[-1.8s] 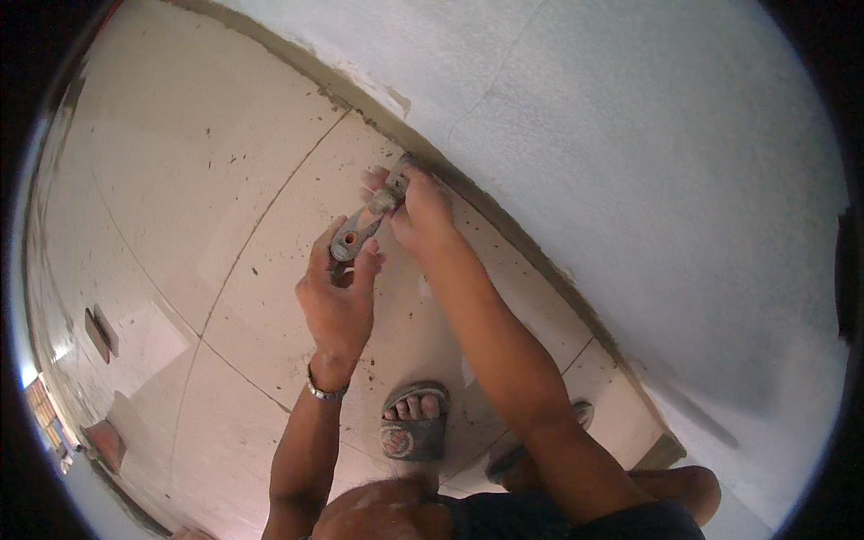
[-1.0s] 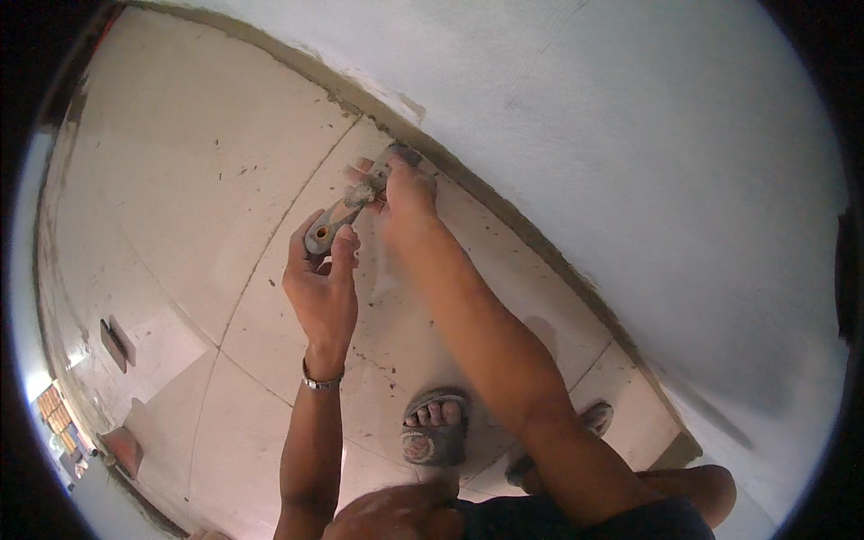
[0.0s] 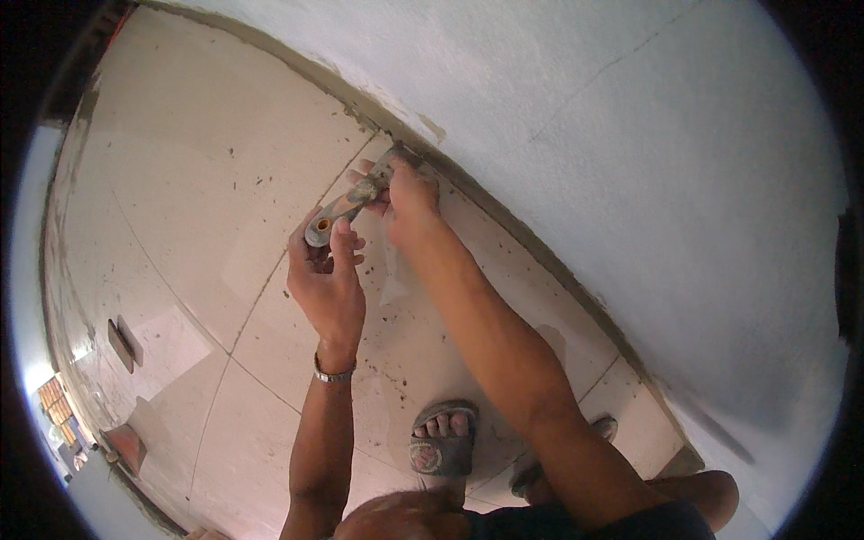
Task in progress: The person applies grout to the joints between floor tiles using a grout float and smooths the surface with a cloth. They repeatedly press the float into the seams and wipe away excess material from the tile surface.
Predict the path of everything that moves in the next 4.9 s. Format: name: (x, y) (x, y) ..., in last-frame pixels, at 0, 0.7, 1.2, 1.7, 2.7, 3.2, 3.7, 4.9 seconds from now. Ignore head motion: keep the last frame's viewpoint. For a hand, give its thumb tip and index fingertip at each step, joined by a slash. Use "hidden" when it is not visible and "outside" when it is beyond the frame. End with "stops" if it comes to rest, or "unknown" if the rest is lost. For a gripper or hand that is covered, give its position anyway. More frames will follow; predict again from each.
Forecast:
grout-covered putty knife: (360, 194) (342, 179) (340, 176) (350, 184) (362, 190) (369, 197) (382, 204) (389, 204)
left hand: (342, 223)/(320, 210) (319, 208)/(304, 195) (316, 200)/(298, 195) (329, 211)/(305, 210) (339, 217)/(320, 212) (351, 219)/(329, 218) (378, 231)/(348, 232) (378, 232)/(355, 236)
right hand: (393, 157)/(383, 158) (376, 146)/(369, 144) (372, 142)/(362, 143) (378, 155)/(369, 151) (398, 161)/(388, 163) (399, 164)/(392, 166) (407, 168)/(408, 167) (420, 176)/(416, 175)

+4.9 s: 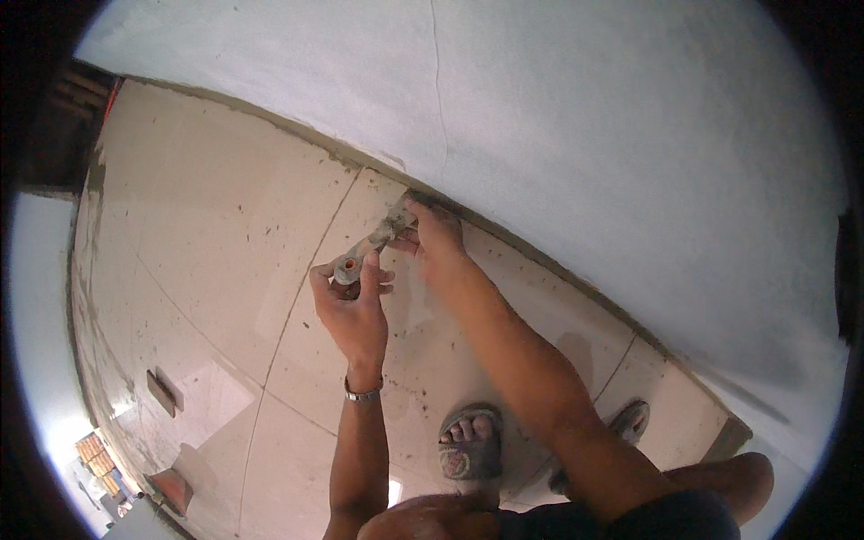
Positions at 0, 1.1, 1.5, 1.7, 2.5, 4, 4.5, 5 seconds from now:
grout-covered putty knife: (382, 234) (400, 238) (409, 248) (407, 245) (420, 260) (438, 264) (424, 261) (443, 276)
left hand: (372, 258)/(355, 265) (396, 264)/(374, 274) (404, 271)/(380, 281) (403, 269)/(377, 277) (380, 278)/(344, 254) (398, 272)/(377, 237) (436, 264)/(427, 211) (434, 252)/(423, 210)
right hand: (408, 203)/(406, 204) (422, 208)/(418, 208) (427, 218)/(423, 221) (428, 215)/(426, 216) (434, 229)/(435, 230) (458, 229)/(456, 231) (446, 226)/(443, 226) (461, 242)/(457, 243)

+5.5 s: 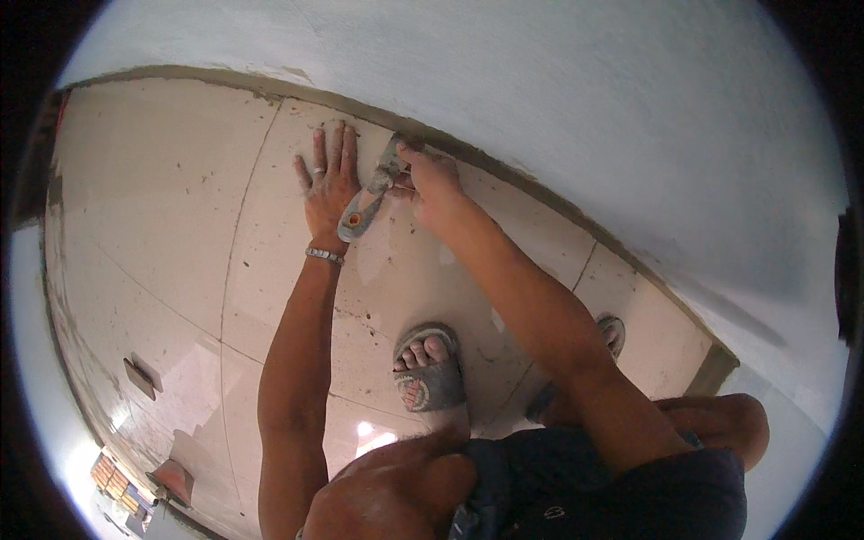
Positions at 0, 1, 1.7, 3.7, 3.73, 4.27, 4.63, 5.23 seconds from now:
grout-covered putty knife: (379, 184) (419, 217) (428, 216) (506, 256) (509, 254) (516, 256) (515, 254) (487, 237)
left hand: (371, 178)/(350, 127) (399, 184)/(386, 143) (417, 202)/(414, 159) (473, 225)/(483, 189) (473, 223)/(483, 188) (458, 208)/(464, 174) stops
right hand: (398, 143)/(398, 148) (435, 172)/(432, 176) (448, 171)/(442, 175) (524, 212)/(516, 215) (523, 210)/(515, 214) (525, 209)/(518, 215) (525, 209)/(520, 211) (499, 193)/(491, 199)

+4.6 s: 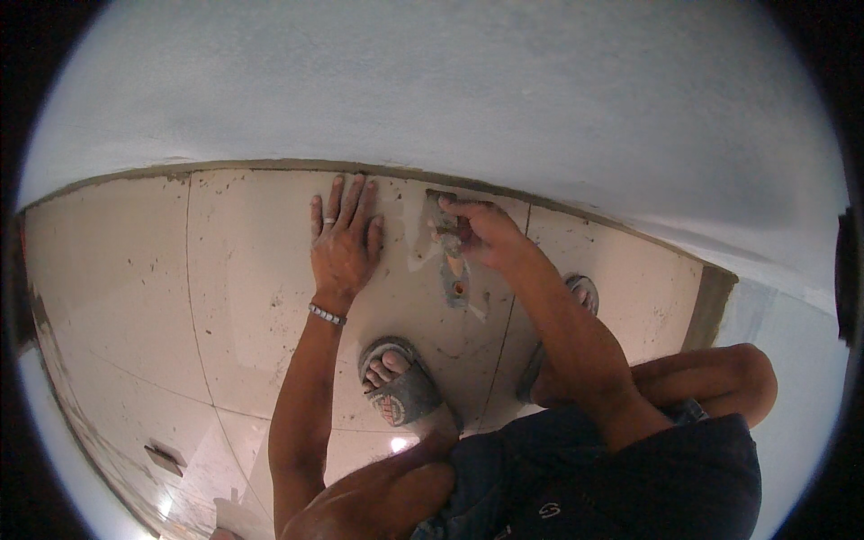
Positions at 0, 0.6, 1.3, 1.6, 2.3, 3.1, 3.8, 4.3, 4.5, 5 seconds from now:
grout-covered putty knife: (448, 246) (415, 238) (414, 318) (409, 326) (385, 307) (385, 307) (245, 365) (308, 469) (314, 472) (319, 469)
left hand: (375, 219)/(370, 184) (376, 220)/(370, 184) (220, 190)/(194, 185) (321, 193)/(284, 180) (225, 268)/(206, 251) (417, 278)/(416, 240) (236, 365)/(238, 356) (296, 474)/(298, 472) (304, 481)/(297, 471) (312, 484)/(300, 476)
right hand: (443, 198)/(442, 200) (412, 191)/(409, 198) (385, 309)/(401, 316) (385, 318)/(397, 324) (209, 248)/(196, 215) (602, 295)/(593, 272) (356, 242)/(328, 204) (255, 257)/(230, 217) (215, 272)/(193, 236) (224, 302)/(204, 277)

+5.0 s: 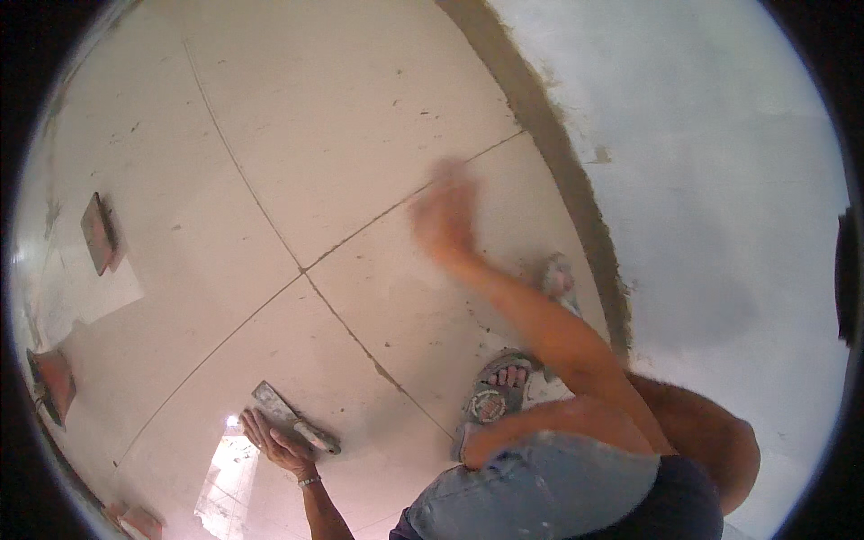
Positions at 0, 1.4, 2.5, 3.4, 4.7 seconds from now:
grout-covered putty knife: (294, 418) (393, 442) (419, 422) (352, 397) (430, 427)
left hand: (275, 429)/(255, 409) (409, 448)/(393, 449) (430, 426)/(425, 420) (354, 410)/(346, 402) (419, 435)/(428, 424)
right hand: (421, 209)/(442, 178) (364, 203)/(356, 170) (395, 220)/(382, 206) (412, 223)/(401, 202) (449, 340)/(447, 322)

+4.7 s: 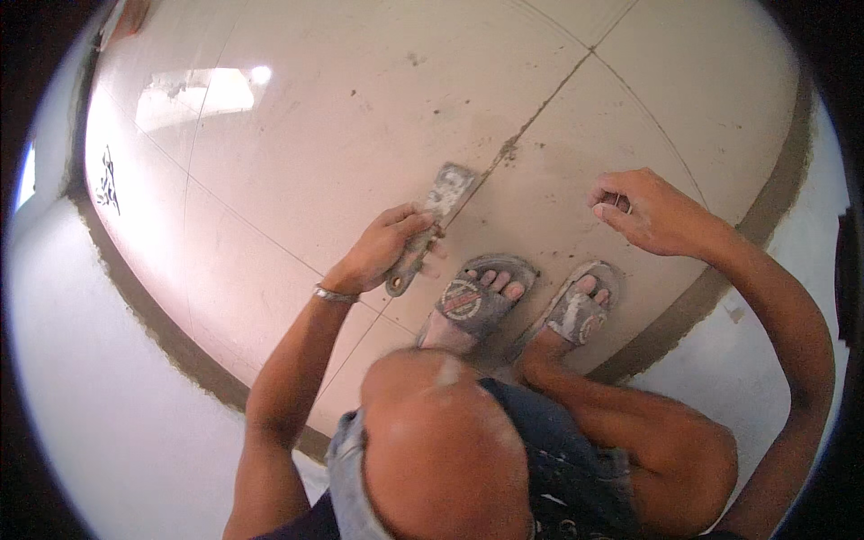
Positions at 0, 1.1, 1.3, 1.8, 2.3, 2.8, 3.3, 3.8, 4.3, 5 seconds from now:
grout-covered putty knife: (429, 227) (431, 232) (435, 217) (424, 222) (441, 184) (467, 149) (435, 183) (487, 122) (491, 117) (518, 81)
left hand: (427, 212)/(437, 221) (451, 181)/(442, 201) (458, 170)/(444, 192) (453, 167)/(439, 185) (474, 141)/(454, 156) (498, 107)/(480, 121) (471, 142)/(454, 160) (522, 83)/(506, 96) (529, 72)/(516, 72) (550, 46)/(530, 55)
right hand: (592, 205)/(599, 201) (440, 216)/(417, 227) (445, 206)/(422, 214) (439, 199)/(418, 205) (452, 172)/(427, 180) (482, 133)/(458, 138) (450, 173)/(427, 175) (505, 109)/(481, 109) (512, 97)/(490, 103) (539, 67)/(515, 67)

